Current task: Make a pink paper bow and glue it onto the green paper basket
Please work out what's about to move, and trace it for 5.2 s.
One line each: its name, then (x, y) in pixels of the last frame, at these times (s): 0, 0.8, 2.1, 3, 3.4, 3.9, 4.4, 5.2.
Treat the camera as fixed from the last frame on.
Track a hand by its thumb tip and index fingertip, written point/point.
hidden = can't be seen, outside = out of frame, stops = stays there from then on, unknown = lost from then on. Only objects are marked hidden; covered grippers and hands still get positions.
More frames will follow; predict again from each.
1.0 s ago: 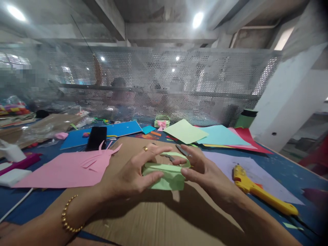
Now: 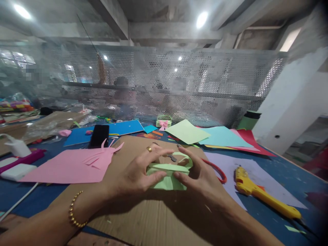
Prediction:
green paper basket: (168, 175) (167, 177) (163, 174) (166, 173) (170, 163) (170, 165) (168, 163) (158, 162)
left hand: (165, 173)/(175, 153) (163, 167)/(169, 152) (159, 161)/(166, 151) (160, 168)/(170, 152) (163, 157)/(168, 154) (162, 162)/(165, 160) (160, 159)/(164, 159) (158, 161)/(156, 163)
right hand: (175, 171)/(178, 149) (173, 172)/(176, 149) (176, 174)/(177, 149) (177, 170)/(170, 159) (181, 165)/(177, 154) (174, 166)/(175, 155) (175, 166)/(171, 157) (161, 158)/(157, 159)

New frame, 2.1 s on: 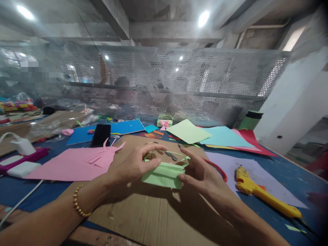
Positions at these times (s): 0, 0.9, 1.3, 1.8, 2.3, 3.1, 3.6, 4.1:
green paper basket: (164, 172) (167, 172) (171, 162) (172, 164) (170, 162) (159, 161) (159, 154) (161, 158)
left hand: (160, 160)/(167, 150) (162, 166)/(171, 152) (164, 156)/(169, 153) (163, 161)/(166, 159) (161, 158)/(165, 158) (159, 160)/(158, 162) (157, 150)/(158, 151) (158, 144)/(160, 152)
right hand: (177, 173)/(178, 149) (178, 169)/(171, 158) (182, 164)/(178, 153) (175, 165)/(176, 155) (176, 165)/(172, 156) (163, 157)/(159, 158) (173, 155)/(172, 146) (170, 155)/(168, 154)

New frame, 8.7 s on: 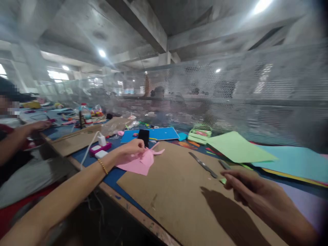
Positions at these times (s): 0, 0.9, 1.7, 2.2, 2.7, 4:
pink paper bow cutout: (146, 158) (185, 202) (192, 214) (189, 222) stops
red and yellow handled scissors: (225, 166) (225, 166) (246, 183) (239, 204) (227, 237) (220, 232)
left hand: (147, 148)/(146, 147) (184, 191)/(182, 182) (186, 238)/(192, 219) (179, 233)/(186, 224) stops
right hand: (229, 171)/(226, 175) outside/(324, 212) (254, 190)/(259, 182) unknown

